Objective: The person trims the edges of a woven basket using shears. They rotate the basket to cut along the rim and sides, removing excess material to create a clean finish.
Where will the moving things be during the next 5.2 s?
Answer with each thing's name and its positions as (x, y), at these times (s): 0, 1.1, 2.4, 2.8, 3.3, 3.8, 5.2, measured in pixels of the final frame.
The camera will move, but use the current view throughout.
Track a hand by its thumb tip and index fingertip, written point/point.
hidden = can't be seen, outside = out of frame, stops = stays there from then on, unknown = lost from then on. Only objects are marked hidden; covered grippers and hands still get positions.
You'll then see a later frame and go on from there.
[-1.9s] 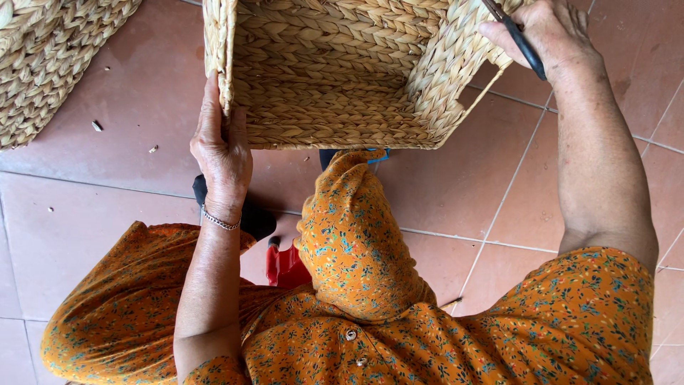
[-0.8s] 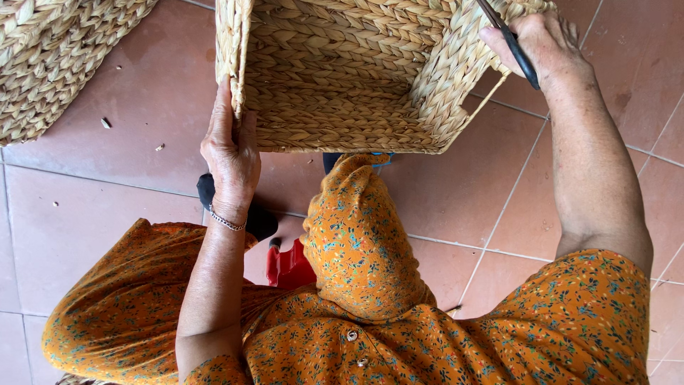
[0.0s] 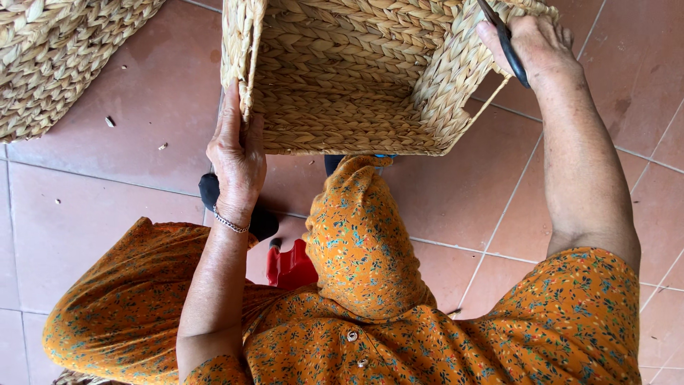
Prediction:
black-handled metal shears: (503, 37) (520, 125) (431, 130) (325, 117) (305, 125) (307, 125) (300, 116)
small woven basket with handle slots: (353, 75) (352, 87) (344, 96) (349, 82) (356, 82) (358, 82) (362, 81)
left hand: (256, 115)/(231, 80) (252, 124)/(232, 97) (252, 138)/(232, 119) (264, 141)/(241, 119) (264, 143)/(238, 106) (264, 145)/(241, 106) (258, 126)/(233, 87)
right hand: (481, 28)/(501, 40) (502, 128)/(518, 110) (421, 152)/(430, 119) (326, 136)/(322, 101) (305, 143)/(300, 112) (310, 143)/(304, 111) (300, 134)/(299, 101)

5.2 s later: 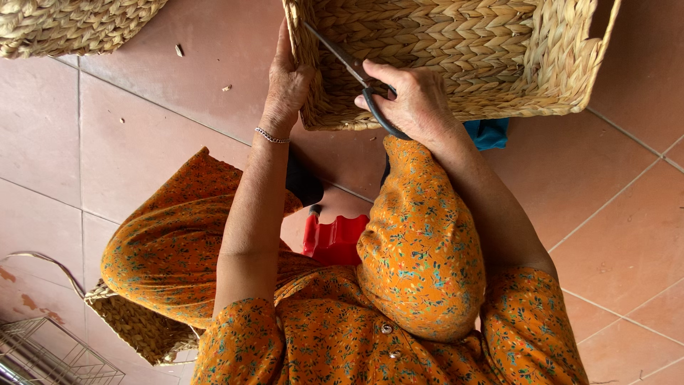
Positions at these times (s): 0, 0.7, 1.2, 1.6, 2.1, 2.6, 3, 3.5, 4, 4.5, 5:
black-handled metal shears: (364, 81) (347, 79) (377, 69) (481, 36) (662, 85) (605, 125) outside outside (530, 4) outside outside
small woven basket with handle slots: (444, 56) (436, 54) (419, 48) (405, 60) (449, 67) (603, 166) (336, 147) stops
medium woven basket with handle slots: (48, 21) (48, 21) (48, 21) (48, 21) (48, 21) (48, 21) (48, 21) outside outside outside outside
left hand: (306, 70)/(288, 15) (300, 74)/(286, 18) (301, 71)/(277, 25) (299, 59)/(283, 17) (322, 56)/(292, 7) (329, 81)/(329, 45) (460, 2)/outside unknown
right hand: (358, 102)/(367, 63) (346, 99)/(349, 62) (371, 89)/(379, 56) (465, 48)/(476, 15) (631, 76)/(679, 55) (606, 121)/(623, 105) outside outside (521, 7)/outside outside outside

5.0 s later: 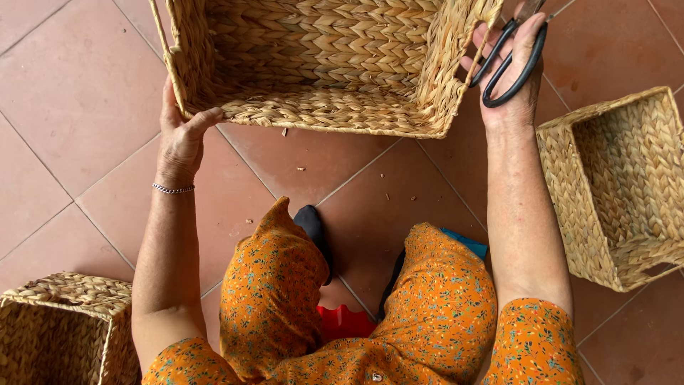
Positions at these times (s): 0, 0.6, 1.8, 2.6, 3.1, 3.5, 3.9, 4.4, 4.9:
black-handled metal shears: (513, 45) (588, 120) (574, 223) (492, 262) (485, 249) (480, 248) (480, 243) (493, 275) (498, 268)
medium woven basket with handle slots: (321, 62) (385, 100) (396, 166) (382, 165) (377, 169) (379, 169) (378, 170) (379, 169) (383, 169)
left hand: (215, 112)/(180, 58) (283, 140)/(260, 93) (319, 158)/(316, 132) (331, 148)/(330, 124) (331, 153)/(331, 128) (329, 154)/(328, 130) (329, 154)/(328, 129) (331, 151)/(330, 125) (333, 150)/(333, 122)
right hand: (542, 30)/(517, 13) (634, 111)/(589, 88) (606, 199)/(581, 184) (505, 258)/(482, 260) (502, 243)/(471, 249) (493, 246)/(469, 250) (495, 240)/(465, 245) (500, 270)/(481, 273) (483, 276)/(509, 266)

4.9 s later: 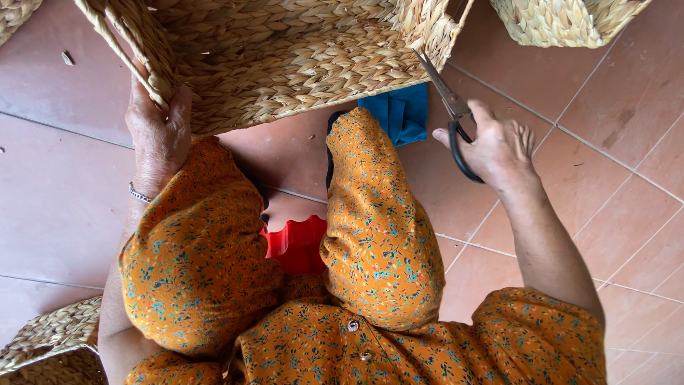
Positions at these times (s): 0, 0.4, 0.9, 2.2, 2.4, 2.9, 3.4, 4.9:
black-handled metal shears: (455, 112) (457, 82) (454, 81) (459, 92) (457, 83) (456, 92) (507, 80) (427, 97)
medium woven basket with handle slots: (283, 51) (287, 48) (294, 49) (293, 51) (291, 48) (293, 48) (284, 37) outside
left hand: (181, 91)/(145, 52) (187, 88)/(155, 51) (190, 85)/(155, 51) (188, 86)/(155, 51) (185, 84)/(153, 51) (187, 84)/(154, 51) (183, 83)/(149, 45) (71, 56)/(56, 5)
right hand: (441, 133)/(468, 102) (467, 93)/(472, 75) (471, 96)/(474, 78) (476, 113)/(475, 76) (461, 110)/(475, 70) (447, 111)/(475, 76) (491, 97)/(513, 56) (425, 142)/(437, 62)

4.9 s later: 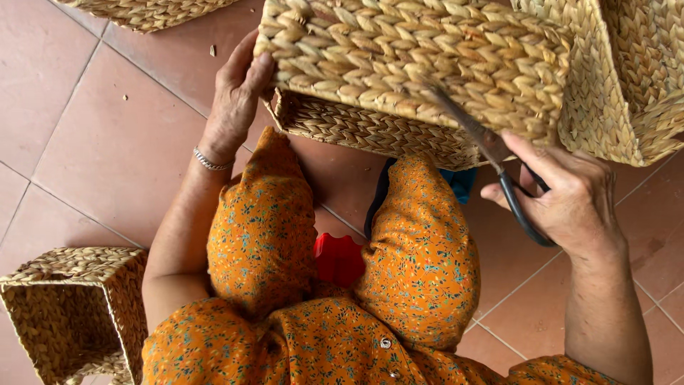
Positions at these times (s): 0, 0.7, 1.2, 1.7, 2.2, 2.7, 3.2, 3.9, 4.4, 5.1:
black-handled metal shears: (492, 155) (445, 153) (437, 162) (422, 153) (551, 158) (524, 185) (525, 171) (543, 175) (515, 194) (523, 183)
medium woven basket with handle slots: (411, 70) (419, 102) (412, 105) (410, 106) (417, 111) (399, 108) (371, 104) (414, 119) (411, 132) (424, 128)
left hand: (268, 56)/(266, 29) (303, 84)/(306, 55) (362, 101)/(362, 100) (356, 112)/(380, 96) (233, 40)/(243, 30) (282, 83)/(281, 38) (275, 60)/(270, 52) (300, 141)/(286, 111) (298, 138)/(296, 123) (308, 137)/(304, 125)
right hand: (480, 189)/(506, 132) (439, 186)/(463, 144) (434, 194)/(450, 150) (430, 180)/(433, 140) (525, 173)/(554, 152) (502, 201)/(540, 183) (527, 167)/(531, 152) (557, 185)/(534, 163) (516, 195)/(509, 195) (502, 188)/(522, 172)

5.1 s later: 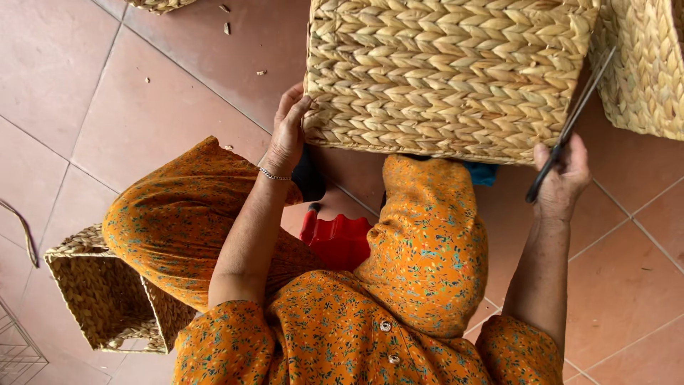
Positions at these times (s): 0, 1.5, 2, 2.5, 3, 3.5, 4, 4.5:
black-handled metal shears: (564, 139) (347, 34) (336, 38) (574, 43) (559, 115) (609, 123) (550, 129) (571, 141)
medium woven basket with handle slots: (444, 77) (427, 42) (418, 32) (423, 65) (405, 96) (434, 62) (424, 70) (435, 56)
left hand: (308, 97)/(305, 81) (313, 76)/(297, 53) (324, 86)/(307, 59) (323, 91)/(306, 65) (304, 65)/(304, 56) (319, 98)/(306, 73) (297, 119)/(305, 91) (324, 96)/(313, 73)
right hand: (536, 145)/(564, 125) (360, 66)/(356, 4) (361, 41)/(342, 13) (543, 38)/(566, 16) (563, 98)/(561, 90) (628, 133)/(611, 101) (561, 131)/(545, 121) (543, 159)/(586, 134)

